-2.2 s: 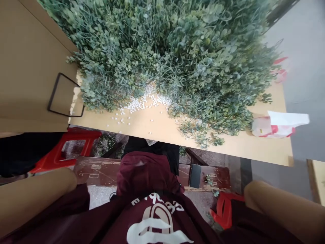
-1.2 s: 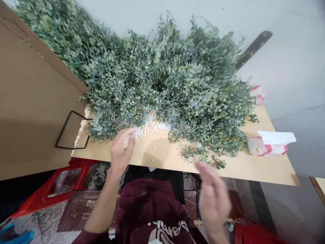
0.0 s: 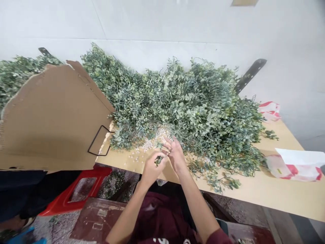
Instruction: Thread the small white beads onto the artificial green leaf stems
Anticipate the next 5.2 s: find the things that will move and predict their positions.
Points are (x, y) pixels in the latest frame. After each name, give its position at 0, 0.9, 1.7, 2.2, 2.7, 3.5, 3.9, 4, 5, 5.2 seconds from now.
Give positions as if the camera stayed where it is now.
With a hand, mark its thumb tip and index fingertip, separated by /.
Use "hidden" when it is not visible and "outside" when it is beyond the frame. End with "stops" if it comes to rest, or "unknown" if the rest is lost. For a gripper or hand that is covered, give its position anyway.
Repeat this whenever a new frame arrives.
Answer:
small green leaf sprig: (159, 159) (174, 152) (154, 177) (160, 175) (150, 177) (152, 182) (161, 174) (162, 171) (164, 176) (163, 177)
left hand: (163, 159)/(165, 158) (176, 154)/(176, 154) (154, 176)/(156, 172) (155, 173)/(159, 172) (147, 171)/(150, 172) (147, 167)/(149, 169) (161, 161)/(164, 157) (165, 162)/(168, 159) (166, 166)/(168, 174) (165, 165)/(168, 174)
right hand: (173, 142)/(171, 136) (184, 127)/(176, 128) (186, 137)/(180, 141) (165, 175)/(164, 172) (157, 179)/(158, 182) (159, 165)/(160, 168) (171, 162)/(171, 162) (171, 160)/(171, 160) (168, 163)/(168, 164) (167, 163)/(167, 165)

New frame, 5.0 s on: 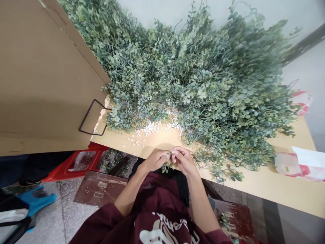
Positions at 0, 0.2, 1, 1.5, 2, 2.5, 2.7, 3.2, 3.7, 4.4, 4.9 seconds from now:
small green leaf sprig: (167, 165) (166, 165) (166, 165) (167, 165) (166, 165) (157, 133) (161, 133) (160, 136) (162, 138) stops
left hand: (170, 154)/(171, 162) (170, 154)/(172, 163) (171, 151)/(169, 161) (170, 152)/(170, 159) (171, 150)/(171, 158) (157, 128)/(157, 124) (164, 135)/(164, 128) (160, 137)/(162, 134) (164, 137)/(169, 134) (161, 136)/(166, 136) (165, 136)/(168, 137)
right hand: (173, 151)/(172, 152) (172, 152)/(172, 154) (172, 150)/(171, 152) (172, 149)/(171, 151) (172, 148)/(172, 150) (172, 144)/(171, 146) (164, 153)/(163, 149) (171, 149)/(170, 150) (173, 138)/(172, 137) (171, 137)/(170, 139) (171, 135)/(170, 137)

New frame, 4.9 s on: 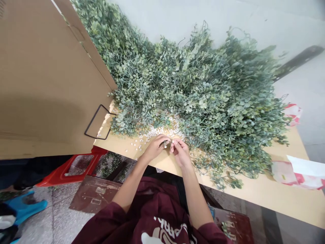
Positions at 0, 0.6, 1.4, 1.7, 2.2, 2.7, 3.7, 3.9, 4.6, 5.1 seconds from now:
small green leaf sprig: (165, 144) (165, 144) (165, 144) (165, 144) (164, 144) (164, 145) (161, 149) (160, 155) (164, 156) (169, 155)
left hand: (168, 142)/(171, 143) (168, 142)/(170, 143) (169, 142)/(170, 143) (169, 144)/(170, 144) (168, 144)/(169, 144) (169, 143)/(169, 145) (164, 148)/(165, 145) (162, 155)/(164, 151) (169, 156)/(169, 155) (174, 156)/(173, 157)
right hand: (174, 141)/(173, 142) (173, 142)/(172, 143) (173, 142)/(172, 143) (173, 142)/(172, 143) (171, 142)/(170, 144) (171, 142)/(170, 144) (174, 147)/(171, 143) (173, 145)/(171, 138) (175, 153)/(176, 151) (178, 156)/(177, 155)

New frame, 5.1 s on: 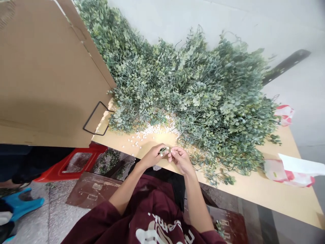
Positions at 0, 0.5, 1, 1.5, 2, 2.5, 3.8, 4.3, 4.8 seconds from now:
small green leaf sprig: (164, 151) (164, 152) (164, 152) (165, 152) (164, 140) (164, 139) (163, 137) (163, 139) (166, 161)
left hand: (168, 151)/(167, 153) (169, 152)/(168, 153) (169, 152)/(169, 153) (169, 152)/(169, 153) (169, 140)/(169, 141) (170, 137)/(168, 139) (169, 136)/(167, 138) (168, 138)/(167, 140) (171, 169)/(173, 155)
right hand: (172, 151)/(171, 151) (171, 151)/(172, 153) (171, 151)/(173, 153) (171, 151)/(172, 151) (170, 140)/(171, 141) (170, 138)/(171, 139) (171, 137)/(170, 139) (170, 142)/(168, 141) (189, 170)/(185, 165)

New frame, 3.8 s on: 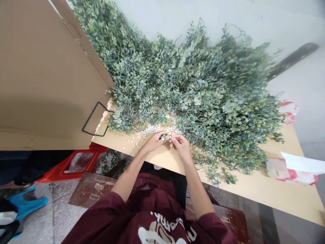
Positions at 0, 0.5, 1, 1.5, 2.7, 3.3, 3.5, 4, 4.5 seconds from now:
small green leaf sprig: (164, 137) (164, 139) (167, 161) (162, 177) hidden hidden hidden hidden hidden
small green leaf sprig: hidden hidden hidden hidden (160, 155) (152, 150) (157, 149) (156, 152) (154, 147)
left hand: (170, 136)/(168, 138) (169, 139)/(168, 141) (172, 170)/(174, 155) (161, 143)/(164, 135) (154, 155)/(155, 152) (154, 146)/(153, 146) (156, 145)/(156, 141) (154, 150)/(156, 150) (154, 142)/(153, 137)
right hand: (172, 137)/(171, 139) (171, 142)/(169, 141) (190, 170)/(187, 166) (191, 171)/(188, 168) (165, 158)/(164, 160) (169, 141)/(166, 138) (168, 134)/(168, 131) (170, 135)/(169, 133) (171, 135)/(169, 136)

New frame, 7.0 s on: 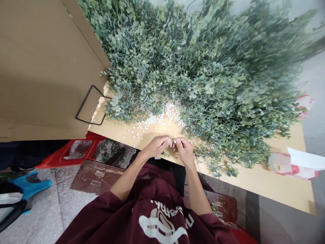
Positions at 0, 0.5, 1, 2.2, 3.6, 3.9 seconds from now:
small green leaf sprig: (167, 150) (166, 150) (167, 151) (166, 149) (164, 140) (165, 142)
left hand: (172, 140)/(170, 148) (171, 140)/(170, 148) (173, 142)/(173, 148) (170, 139)/(170, 145) (168, 138)/(168, 138) (170, 141)/(169, 142)
right hand: (176, 140)/(174, 145) (176, 140)/(174, 144) (176, 140)/(174, 143) (175, 140)/(170, 139) stops

